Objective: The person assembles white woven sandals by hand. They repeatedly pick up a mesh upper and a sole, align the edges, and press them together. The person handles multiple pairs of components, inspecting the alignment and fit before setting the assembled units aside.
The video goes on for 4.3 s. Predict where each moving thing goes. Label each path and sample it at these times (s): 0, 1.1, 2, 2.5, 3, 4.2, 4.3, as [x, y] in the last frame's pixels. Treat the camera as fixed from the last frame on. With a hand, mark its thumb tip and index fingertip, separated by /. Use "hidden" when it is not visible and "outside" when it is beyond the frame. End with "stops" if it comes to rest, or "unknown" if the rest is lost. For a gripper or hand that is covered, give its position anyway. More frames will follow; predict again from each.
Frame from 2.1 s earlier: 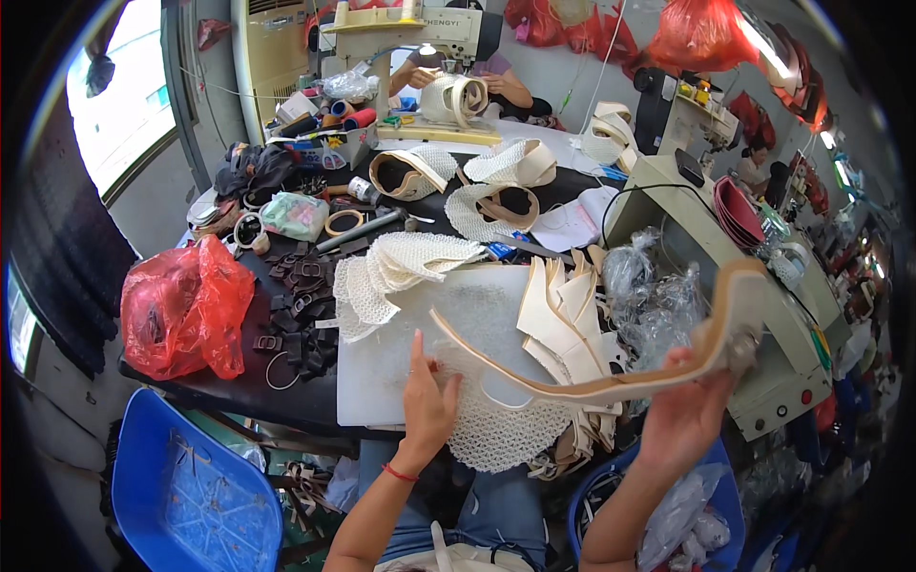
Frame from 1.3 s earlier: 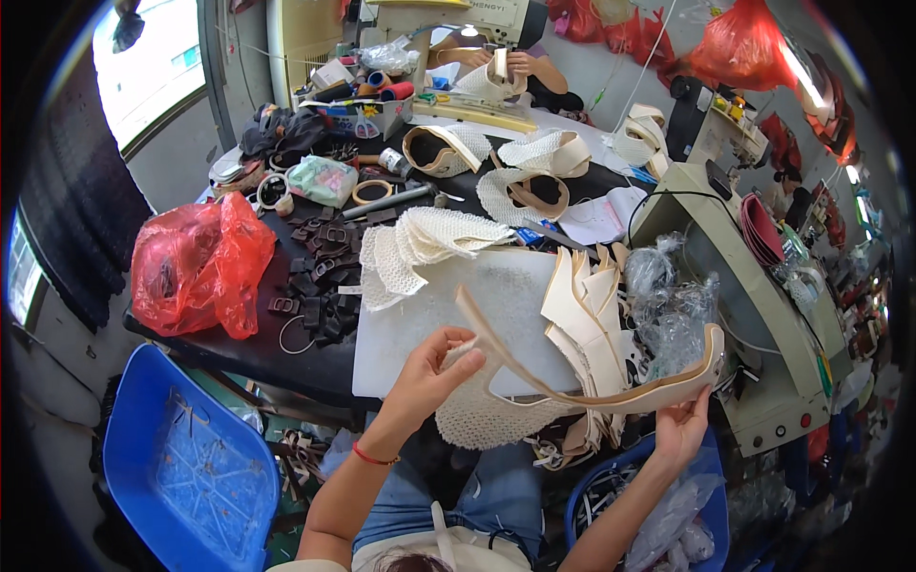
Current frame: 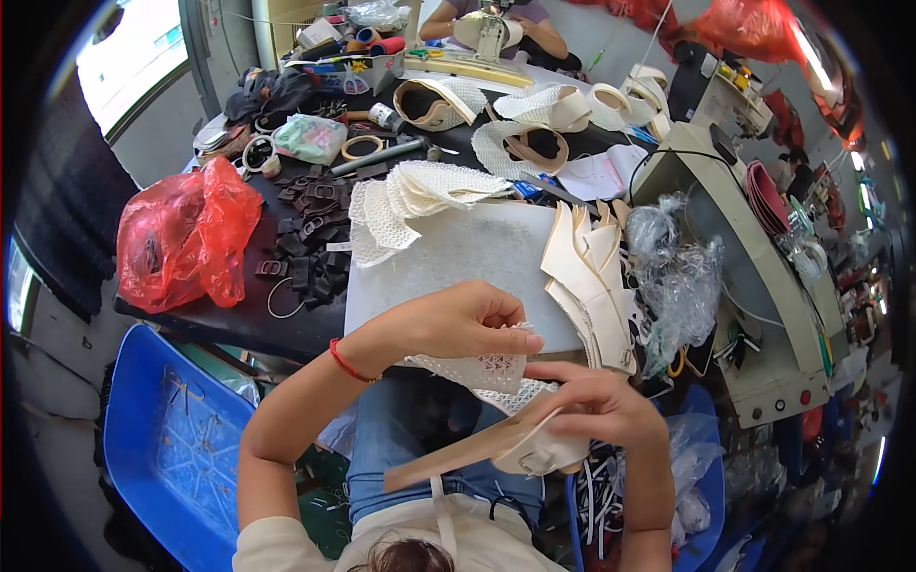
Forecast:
cream leather strap with buckle: [527, 440] [476, 456] [483, 416] [484, 418] [469, 432] [420, 421] [422, 419]
white woven mesh upper: [484, 372] [482, 353] [451, 348] [452, 352] [469, 338] [453, 345] [450, 343]
left hand: [536, 344]/[505, 353] [462, 365]/[491, 379] [461, 375]/[462, 355] [465, 387]/[463, 361] [474, 437]/[463, 374] [409, 415]/[418, 403] [409, 414]/[418, 402]
right hand: [555, 422]/[540, 413] [510, 430]/[495, 420] [508, 404]/[540, 364] [515, 399]/[533, 372] [511, 398]/[510, 380] [498, 397]/[483, 407] [499, 402]/[489, 409]

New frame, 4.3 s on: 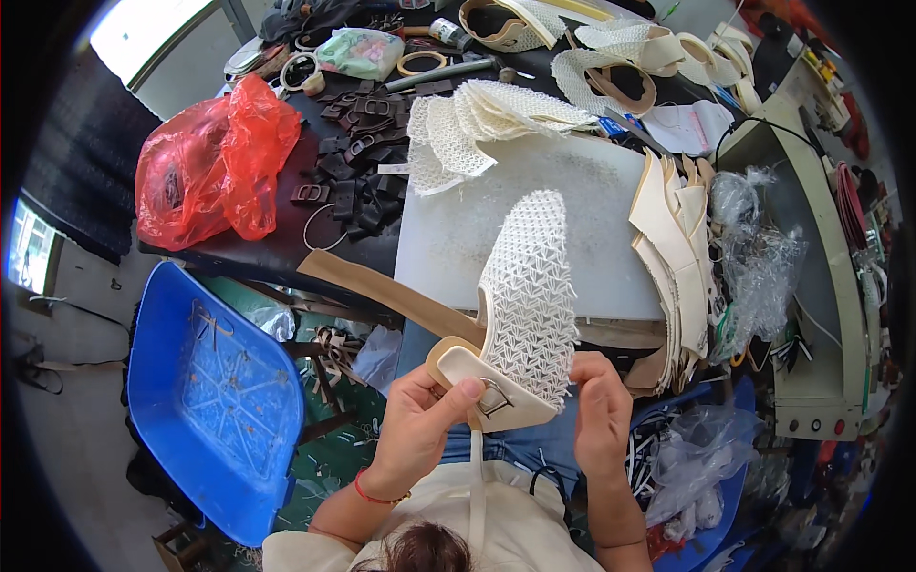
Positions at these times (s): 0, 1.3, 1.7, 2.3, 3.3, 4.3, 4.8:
cream leather strap with buckle: [484, 390] [477, 391] [483, 385] [526, 378] [646, 445] [636, 447] [643, 426]
white woven mesh upper: [530, 300] [516, 309] [512, 303] [582, 292] [634, 363] [621, 354] [639, 325]
left hand: [471, 384]/[481, 368] [463, 364]/[473, 357] [458, 356]/[471, 352] [537, 387]/[539, 377] [590, 455]/[614, 399] [576, 468]/[599, 388] [574, 422]/[578, 405]
right hand: [578, 381]/[564, 385] [531, 415]/[538, 389] [518, 421]/[531, 386] [565, 406]/[569, 374] [654, 398]/[650, 403] [634, 369]/[644, 393] [680, 388]/[655, 363]

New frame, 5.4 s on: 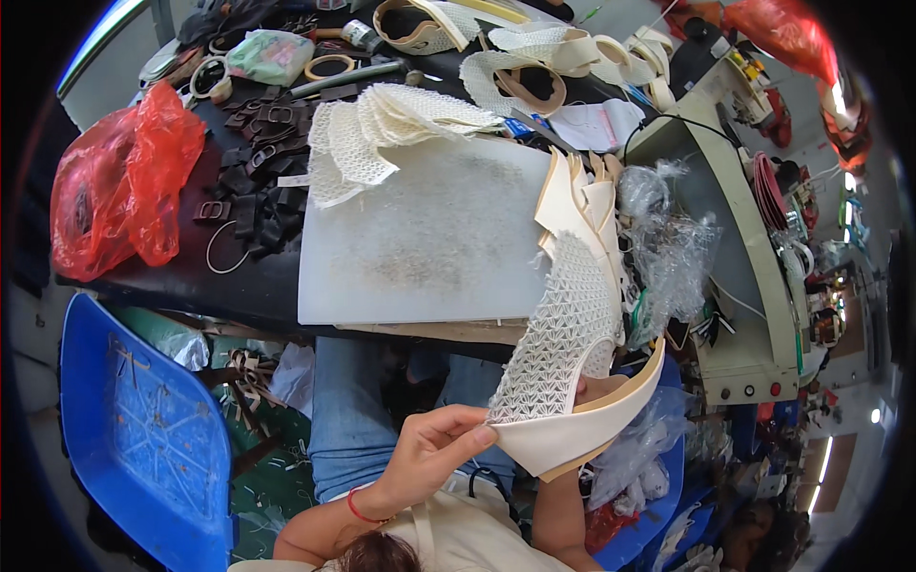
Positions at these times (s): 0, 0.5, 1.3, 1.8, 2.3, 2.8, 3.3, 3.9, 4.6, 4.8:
cream leather strap with buckle: [577, 432] [496, 375] [443, 392] [442, 400] [442, 389] [443, 401] [433, 409] [428, 407] [468, 23] [480, 26]
white woven mesh upper: [561, 326] [549, 253] [490, 292] [511, 301] [506, 294] [477, 304] [455, 320] [447, 309] [516, 48] [520, 47]
left hand: [488, 436]/[501, 416] [399, 435]/[378, 398] [451, 396]/[457, 385] [446, 388]/[454, 375] [457, 381]/[461, 367] [451, 381]/[450, 364] [440, 380]/[441, 366] [436, 395]/[424, 366] [495, 76]/[496, 56] [424, 133]/[437, 108]
right hand: [578, 359]/[579, 357] [585, 348]/[586, 305] [488, 383]/[481, 359] [491, 396]/[486, 370] [495, 401]/[487, 377] [495, 417]/[502, 401] [484, 427]/[496, 406] [496, 421]/[514, 396] [516, 395]/[521, 373] [499, 399]/[501, 374]

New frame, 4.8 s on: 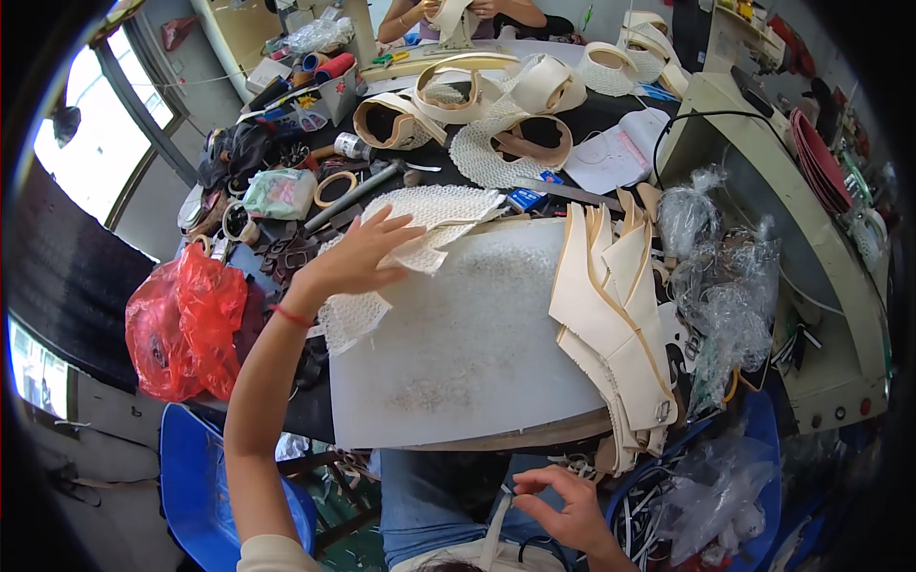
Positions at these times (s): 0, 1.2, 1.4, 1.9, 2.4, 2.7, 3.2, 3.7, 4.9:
white woven mesh upper: [408, 236] [479, 505] [483, 497] [447, 525] [469, 462] [504, 460] [435, 469] [415, 467] [376, 468]
left hand: [412, 255]/[421, 221] [504, 463]/[508, 458] [497, 461]/[502, 457] [497, 473]/[493, 470] [466, 429]/[468, 416] [422, 441]/[384, 409] [379, 449]/[384, 431] [376, 451]/[382, 455] [325, 413]/[331, 405]
right hand: [521, 500]/[523, 478] [530, 460]/[530, 447] [525, 462]/[521, 450] [514, 473]/[513, 461] [571, 495]/[588, 476] [515, 451]/[512, 434] [400, 433]/[381, 408] [385, 450]/[373, 441] [574, 482]/[578, 481]

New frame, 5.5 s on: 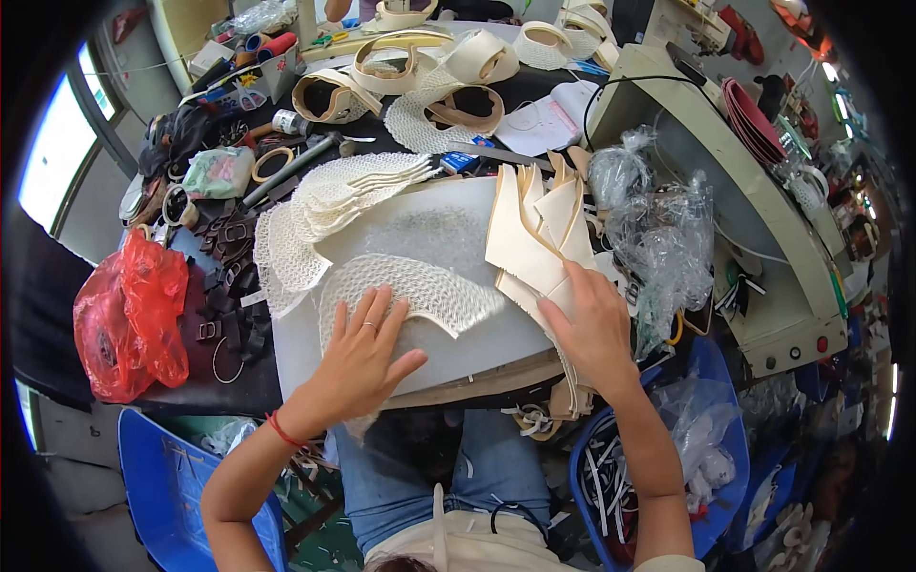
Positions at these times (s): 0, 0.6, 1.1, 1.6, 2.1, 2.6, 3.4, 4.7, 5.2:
white woven mesh upper: [401, 286] [389, 285] [389, 285] [389, 285] [389, 285] [389, 285] [389, 285] [404, 349] [395, 366]
cream leather strap with buckle: [544, 279] [590, 402] [536, 464] [529, 502] [523, 466] [544, 458] [577, 461] [483, 433] [478, 430]
left hand: [414, 350]/[402, 304] [566, 407]/[577, 378] [495, 460]/[510, 471] [521, 483]/[529, 492] [491, 466]/[499, 459] [493, 493]/[486, 488] [308, 405]/[343, 415] [442, 468]/[444, 441] [442, 476]/[446, 455]
right hand: [550, 304]/[574, 261] [559, 475]/[613, 447] [516, 480]/[508, 472] [516, 517]/[510, 513] [541, 503]/[550, 461] [519, 486]/[513, 472] [532, 483]/[539, 465] [469, 445]/[480, 418] [465, 450]/[480, 419]

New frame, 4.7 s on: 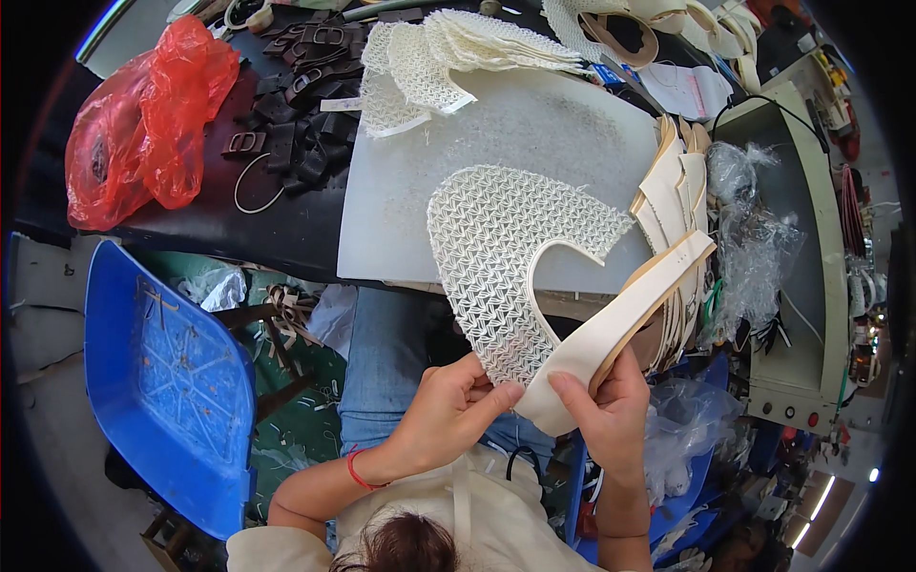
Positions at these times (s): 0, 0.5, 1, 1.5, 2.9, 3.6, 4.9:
white woven mesh upper: [494, 236] [476, 252] [481, 259] [456, 204] [481, 191] [493, 192] [496, 248]
cream leather strap with buckle: [580, 365] [577, 360] [576, 368] [531, 351] [635, 335] [623, 366] [651, 338]
left hand: [518, 392]/[523, 359] [522, 404]/[526, 377] [529, 421]/[526, 385] [510, 357]/[525, 336] [610, 381]/[774, 373] [547, 461]/[574, 457] [490, 201]/[493, 150]
right hand: [560, 374]/[577, 346] [550, 378]/[572, 347] [549, 385]/[548, 372] [617, 439]/[624, 428] [683, 400]/[632, 377] [625, 311]/[580, 311] [753, 413]/[759, 409]

